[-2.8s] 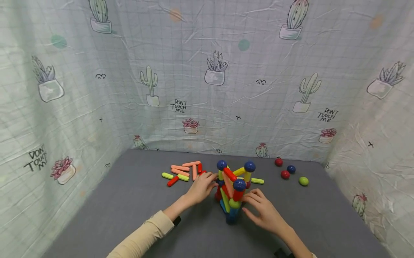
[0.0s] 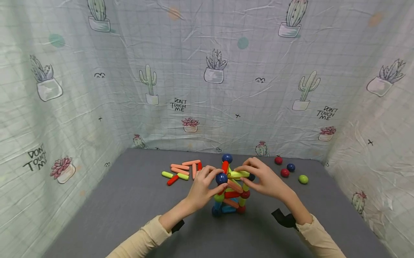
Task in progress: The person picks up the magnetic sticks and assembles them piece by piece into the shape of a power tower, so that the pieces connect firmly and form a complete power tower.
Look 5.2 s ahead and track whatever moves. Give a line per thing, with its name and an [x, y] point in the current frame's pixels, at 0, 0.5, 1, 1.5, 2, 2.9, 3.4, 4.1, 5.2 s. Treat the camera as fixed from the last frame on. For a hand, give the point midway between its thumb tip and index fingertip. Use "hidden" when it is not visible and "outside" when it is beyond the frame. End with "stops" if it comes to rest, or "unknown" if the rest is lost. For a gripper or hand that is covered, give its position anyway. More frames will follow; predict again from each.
short lime magnetic stick: [239, 174] [237, 176] [237, 175] [236, 174] [234, 175] [221, 165] stops
short lime magnetic stick: [241, 178] [241, 178] [241, 178] [241, 178] [241, 178] [241, 178] [246, 171] [253, 160] [233, 172]
left hand: [224, 180] [231, 179] [231, 177] [219, 199] [216, 194] [209, 168] [224, 178] [224, 178] [228, 176]
right hand: [238, 178] [238, 179] [246, 177] [248, 193] [246, 198] [250, 185] [241, 184] [248, 163] [240, 168]

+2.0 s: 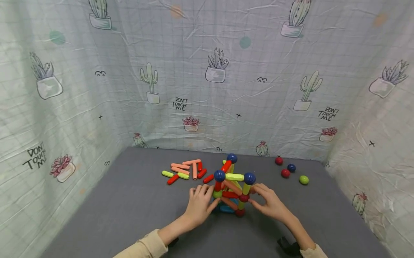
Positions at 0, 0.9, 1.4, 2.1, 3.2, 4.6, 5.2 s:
short lime magnetic stick: [235, 177] [222, 168] stops
short lime magnetic stick: [242, 179] [242, 179] [247, 172] [254, 161] [234, 173] [231, 179] [231, 179]
left hand: [217, 194] [209, 169] [224, 178] [224, 179] [228, 177] [174, 176] [175, 179]
right hand: [246, 199] [250, 186] [241, 184] [249, 164] [241, 169] [245, 185] [245, 184]

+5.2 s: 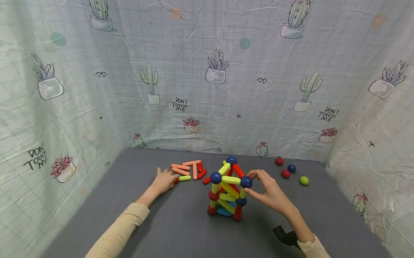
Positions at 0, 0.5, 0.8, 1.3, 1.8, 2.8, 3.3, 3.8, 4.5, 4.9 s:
short red magnetic stick: [176, 181] [187, 165] [210, 160] [217, 164] stops
short lime magnetic stick: [167, 175] [167, 175] [167, 175] [167, 175] [173, 164] [222, 145] [233, 149] stops
short lime magnetic stick: [184, 178] [184, 178] [184, 178] [184, 178] [184, 178] [184, 178] [187, 178] [188, 179] [203, 147] [246, 158]
left hand: [175, 180] [189, 167] [210, 160] [216, 163] [181, 162] [220, 145] [230, 149] [194, 172] [203, 149] [245, 158]

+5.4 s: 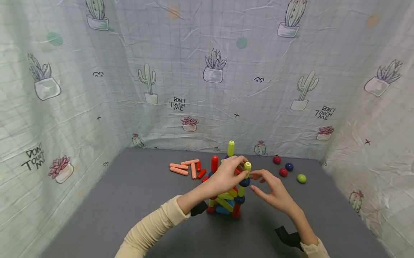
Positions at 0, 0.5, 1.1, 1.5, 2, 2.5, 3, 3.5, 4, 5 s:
red magnetic ball: [283, 172] [283, 172] [283, 172] [282, 172] [271, 152] [223, 155] stops
lime magnetic ball: [301, 178] [301, 178] [301, 178] [301, 178] [301, 178] [301, 178] [300, 178] [299, 178] [282, 152] [234, 139]
left hand: [248, 169] [220, 153] [219, 177] [222, 180] [219, 169] [221, 169] [221, 167] [221, 165] [221, 166] [227, 149]
right hand: [250, 182] [248, 182] [270, 171] [280, 173] [268, 153] [222, 158] [264, 142] [299, 175] [279, 152] [244, 132]

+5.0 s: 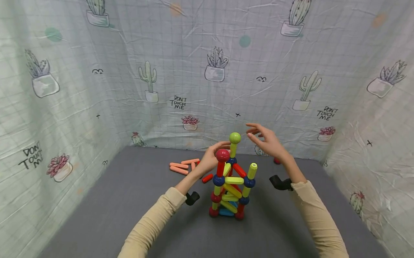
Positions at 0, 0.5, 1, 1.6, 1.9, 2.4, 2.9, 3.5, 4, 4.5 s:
magnetic stick-and-ball tower: [231, 191] [231, 191] [232, 192] [232, 192] [232, 192] [232, 190] [246, 182] stops
short lime magnetic stick: [226, 169] [226, 169] [226, 169] [226, 169] [226, 169] [227, 169] [245, 160] stops
short lime magnetic stick: [234, 181] [234, 181] [234, 181] [234, 181] [234, 181] [234, 181] [249, 171] stops
short red magnetic stick: [221, 168] [221, 168] [221, 168] [221, 168] [221, 168] [221, 169] [238, 155] stops
short lime magnetic stick: [233, 150] [234, 151] [234, 151] [234, 151] [234, 151] [234, 151] [257, 146] stops
short lime magnetic stick: [252, 171] [252, 171] [252, 171] [252, 171] [252, 171] [252, 173] [267, 167] stops
red magnetic ball: [223, 155] [223, 155] [223, 155] [223, 155] [223, 155] [223, 156] [241, 143] stops
lime magnetic ball: [235, 138] [235, 138] [235, 138] [235, 138] [235, 138] [237, 140] [262, 135] stops
blue magnetic ball: hidden hidden hidden [259, 155] [257, 160] [256, 161] [271, 155] stops
long yellow magnetic stick: hidden hidden hidden hidden hidden hidden [224, 173] [224, 173] [226, 176] [215, 179]
long lime magnetic stick: hidden hidden hidden hidden hidden hidden [226, 166] [226, 166] [225, 164] [211, 167]
left hand: [229, 149] [231, 150] [221, 146] [223, 173] [218, 172] [220, 200] [233, 187] [213, 168] [225, 175] [215, 176]
right hand: [246, 132] [284, 158] unknown

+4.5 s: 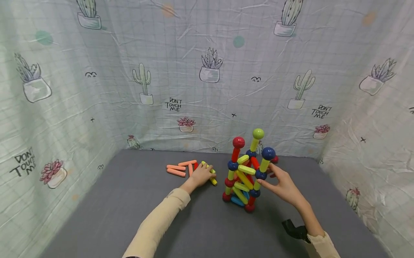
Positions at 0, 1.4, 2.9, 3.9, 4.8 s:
short lime magnetic stick: [243, 159] [243, 159] [243, 159] [251, 157] [251, 158]
short lime magnetic stick: [246, 170] [246, 170] [246, 170] [239, 156] hidden
short lime magnetic stick: [254, 145] [254, 145] [254, 145] [263, 158] [263, 158]
short lime magnetic stick: [264, 166] [264, 166] [264, 166] [234, 156] [234, 156]
red magnetic ball: [238, 143] [238, 143] [238, 143] [248, 131] [247, 130]
lime magnetic ball: [258, 133] [258, 133] [258, 133] [268, 147] [268, 147]
blue magnetic ball: [268, 153] [268, 153] [268, 153] [236, 144] [235, 144]
long yellow magnetic stick: [213, 180] [249, 159] [249, 160] [242, 144] [243, 144]
left hand: [212, 177] [252, 161] [232, 162] [233, 149] [209, 168]
right hand: [259, 173] [259, 175] [266, 161] [261, 167] [263, 170]

